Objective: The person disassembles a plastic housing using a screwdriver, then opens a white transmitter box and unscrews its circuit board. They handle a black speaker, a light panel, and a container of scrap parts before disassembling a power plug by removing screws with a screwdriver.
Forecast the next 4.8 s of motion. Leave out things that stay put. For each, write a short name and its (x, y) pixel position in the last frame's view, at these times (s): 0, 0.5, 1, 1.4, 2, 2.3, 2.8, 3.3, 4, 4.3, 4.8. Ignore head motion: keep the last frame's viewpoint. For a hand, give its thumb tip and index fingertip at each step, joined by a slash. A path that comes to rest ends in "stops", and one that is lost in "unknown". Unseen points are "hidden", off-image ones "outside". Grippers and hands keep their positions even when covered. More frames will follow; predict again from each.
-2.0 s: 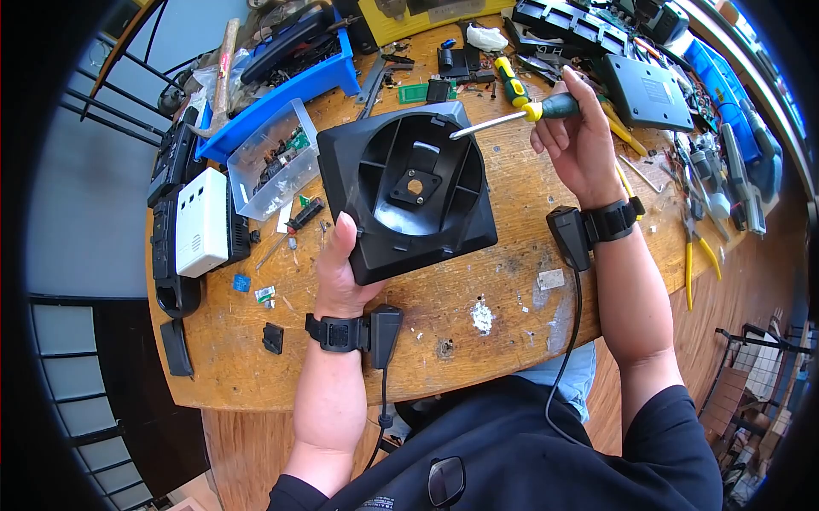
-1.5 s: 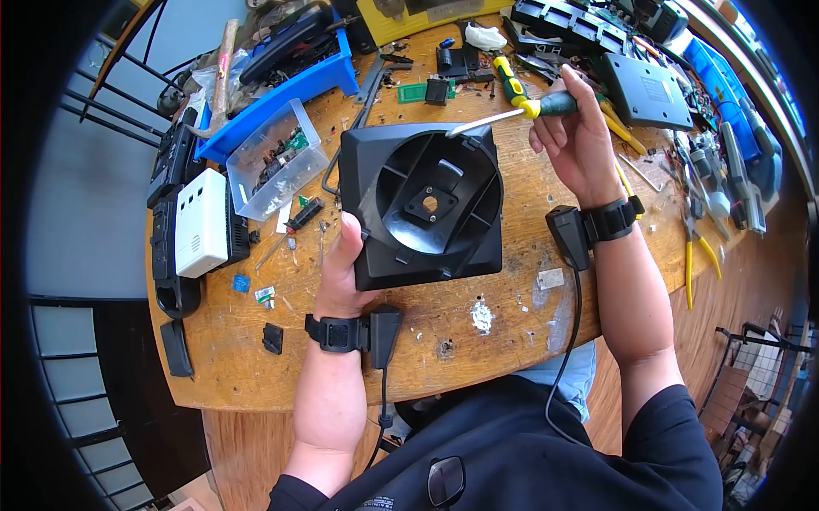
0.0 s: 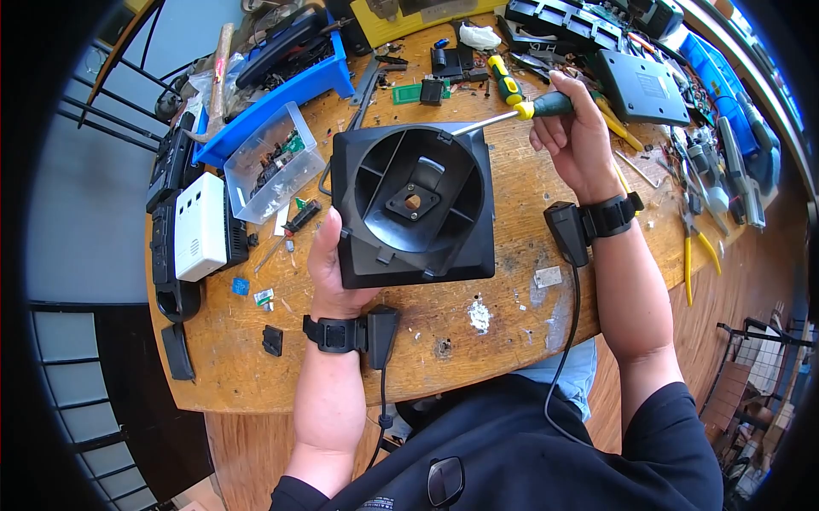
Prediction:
black square plastic swivel housing: (412, 204) (416, 214) (418, 212) (421, 209) (418, 216) (411, 204) (409, 200) (382, 175) (390, 180) (393, 182) (399, 184)
screwdriver with dark green handle and yellow collar: (523, 111) (511, 127) (512, 126) (514, 123) (524, 126) (526, 110) (525, 98) (491, 112) stops
left hand: (309, 214)/(370, 174) (291, 207)/(386, 176) (280, 234)/(386, 191) (329, 290)/(386, 211) (297, 243)/(373, 191) (300, 244)/(374, 194) (306, 243)/(375, 191) (321, 253)/(391, 180) (372, 240)/(409, 182) (391, 241)/(404, 187) (360, 256)/(410, 174)
right hand: (561, 75)/(561, 113) (548, 80)/(546, 112) (550, 79)/(550, 115) (553, 78)/(551, 112) (560, 79)/(551, 104) (567, 74)/(563, 107) (572, 70)/(562, 100) (526, 85)/(529, 103) (477, 150)/(494, 94) (447, 251)/(414, 123) (452, 234)/(427, 111)

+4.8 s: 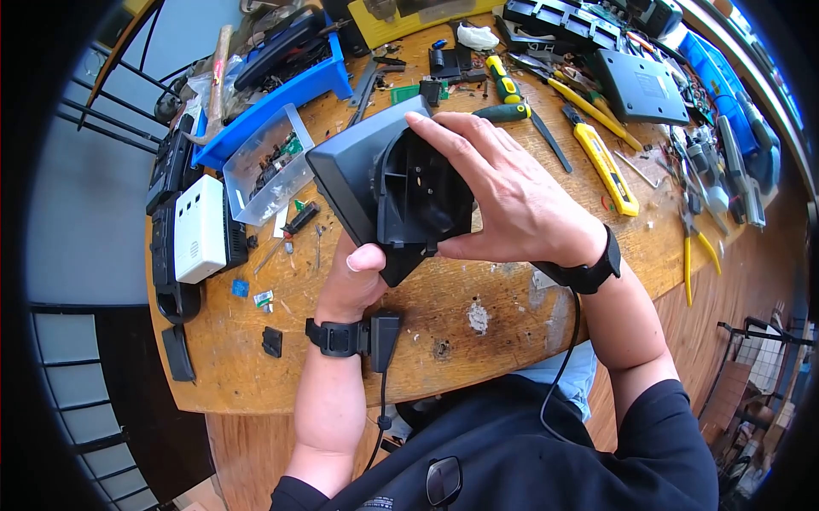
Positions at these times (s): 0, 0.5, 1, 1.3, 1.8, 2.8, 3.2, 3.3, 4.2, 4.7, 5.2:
left hand: (357, 259)/(407, 176) (379, 265)/(403, 172) (390, 269)/(405, 176) (390, 271)/(403, 177) (313, 227)/(398, 169) (323, 225)/(395, 173) (339, 234)/(396, 176) (340, 237)/(399, 176) (367, 245)/(414, 189) (370, 252)/(414, 191) (381, 258)/(418, 186)
right hand: (449, 236)/(423, 114) (452, 231)/(434, 107) (449, 232)/(433, 108) (449, 234)/(433, 109) (448, 238)/(427, 113) (450, 246)/(432, 123) (450, 246)/(435, 123) (451, 248)/(433, 122) (446, 223)/(452, 107) stops

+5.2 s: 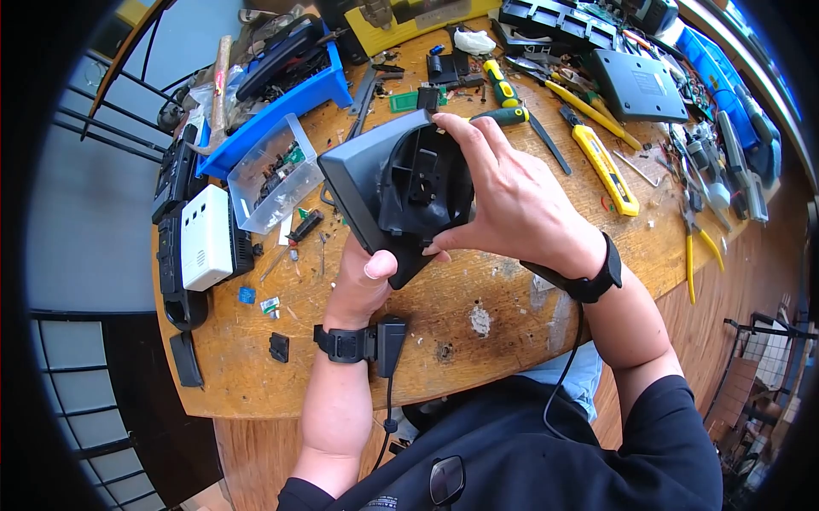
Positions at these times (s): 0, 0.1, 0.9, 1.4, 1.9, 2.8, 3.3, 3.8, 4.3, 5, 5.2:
left hand: (381, 265)/(417, 194) (383, 266)/(418, 194) (390, 277)/(409, 192) (380, 274)/(400, 187) (384, 270)/(397, 184) (386, 276)/(420, 201) (393, 274)/(418, 195) (398, 275)/(420, 194) (400, 280)/(411, 190) (383, 281)/(410, 191) (389, 279)/(413, 190)
right hand: (443, 237)/(450, 118) (446, 237)/(449, 117) (464, 274)/(437, 139) (453, 270)/(433, 135) (452, 268)/(432, 135) (444, 239)/(447, 114) (445, 242)/(447, 113) (446, 239)/(451, 117) (455, 258)/(445, 128) (460, 275)/(443, 138) (467, 277)/(443, 140)

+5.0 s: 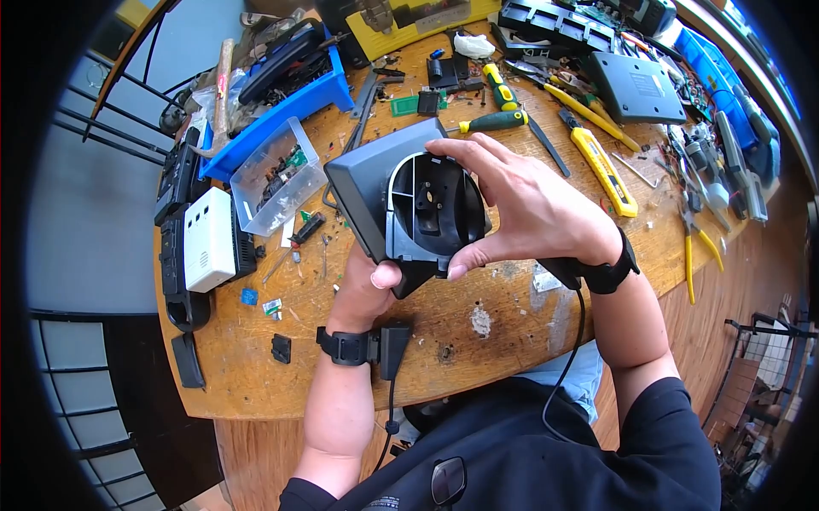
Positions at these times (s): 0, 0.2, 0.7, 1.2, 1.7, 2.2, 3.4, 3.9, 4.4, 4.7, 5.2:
black square plastic swivel housing: (407, 203) (407, 203) (405, 199) (399, 198) (385, 196) (384, 203) (420, 157) (417, 160) (426, 163) stops
left hand: (384, 281)/(411, 194) (390, 279)/(414, 193) (396, 273)/(411, 191) (389, 277)/(409, 192) (381, 275)/(397, 189) (393, 283)/(406, 204) (378, 233)/(356, 169) (382, 225)/(354, 174) (364, 231)/(365, 180) (368, 229)/(368, 176) (377, 226)/(373, 175)
right hand: (460, 276)/(443, 142) (466, 278)/(443, 144) (462, 264)/(443, 140) (456, 259)/(442, 141) (448, 261)/(425, 138) (443, 242)/(427, 118) (479, 197)/(451, 128) (479, 188)/(450, 171) (516, 175)/(456, 181) (525, 156)/(457, 173) (519, 154)/(459, 152)

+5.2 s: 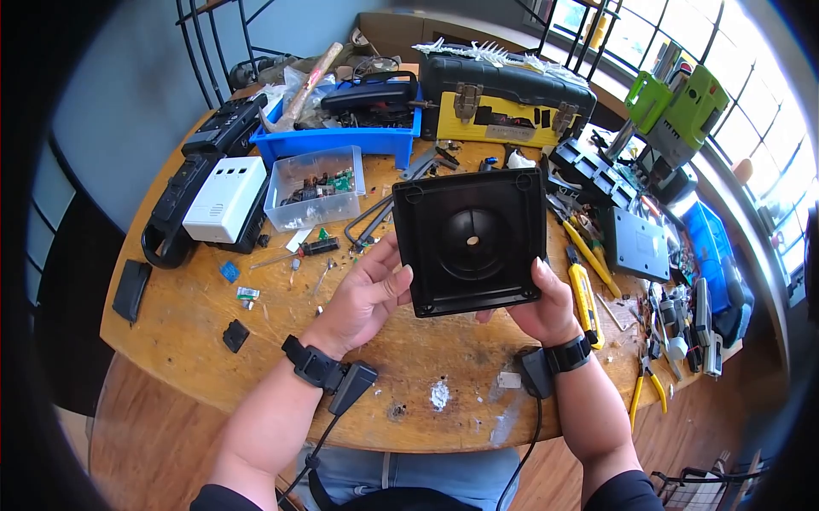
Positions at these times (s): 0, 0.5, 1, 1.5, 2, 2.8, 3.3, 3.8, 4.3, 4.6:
black square plastic swivel housing: (471, 241) (469, 239) (465, 239) (452, 249) (449, 255) (448, 261) (473, 231) (458, 250) (455, 258) (452, 257)
left hand: (409, 268)/(419, 229) (408, 266)/(418, 227) (404, 262)/(412, 223) (398, 274)/(410, 232) (390, 289)/(408, 232) (399, 290)/(412, 221) (414, 269)/(417, 219) (400, 279)/(405, 219) stops
right hand: (539, 261)/(490, 244) (533, 251)/(489, 258) (524, 248)/(489, 248) (513, 257)/(474, 268) (510, 264)/(473, 268) (510, 258)/(480, 240) (526, 244)/(492, 244) (510, 253)/(491, 235) (505, 259)/(484, 241) (504, 264)/(483, 244)

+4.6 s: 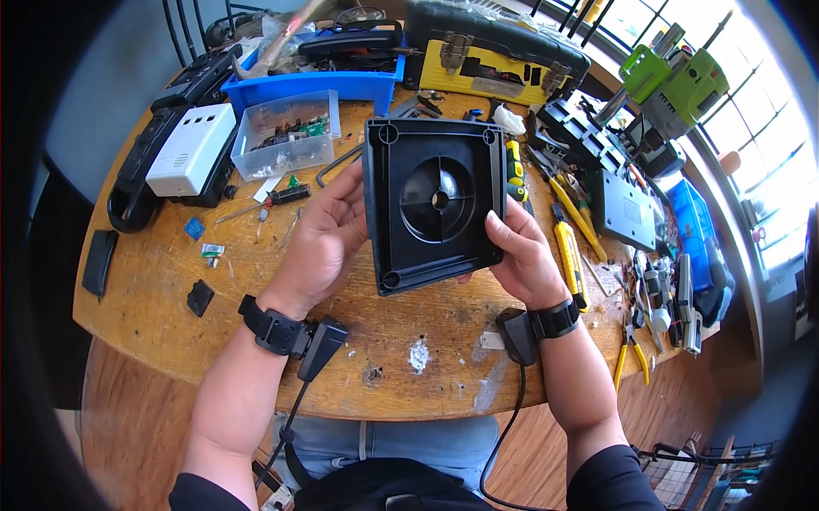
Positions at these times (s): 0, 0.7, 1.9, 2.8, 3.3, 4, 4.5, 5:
black square plastic swivel housing: (436, 202) (442, 195) (449, 178) (432, 197) (432, 198) (432, 199) (444, 186) (445, 187)
left hand: (383, 221)/(381, 156) (377, 204)/(390, 164) (410, 246)/(420, 227) (370, 197)/(390, 187) (364, 202)/(389, 191) (365, 201)/(389, 193) (379, 210)/(398, 202) (411, 245)/(425, 232)

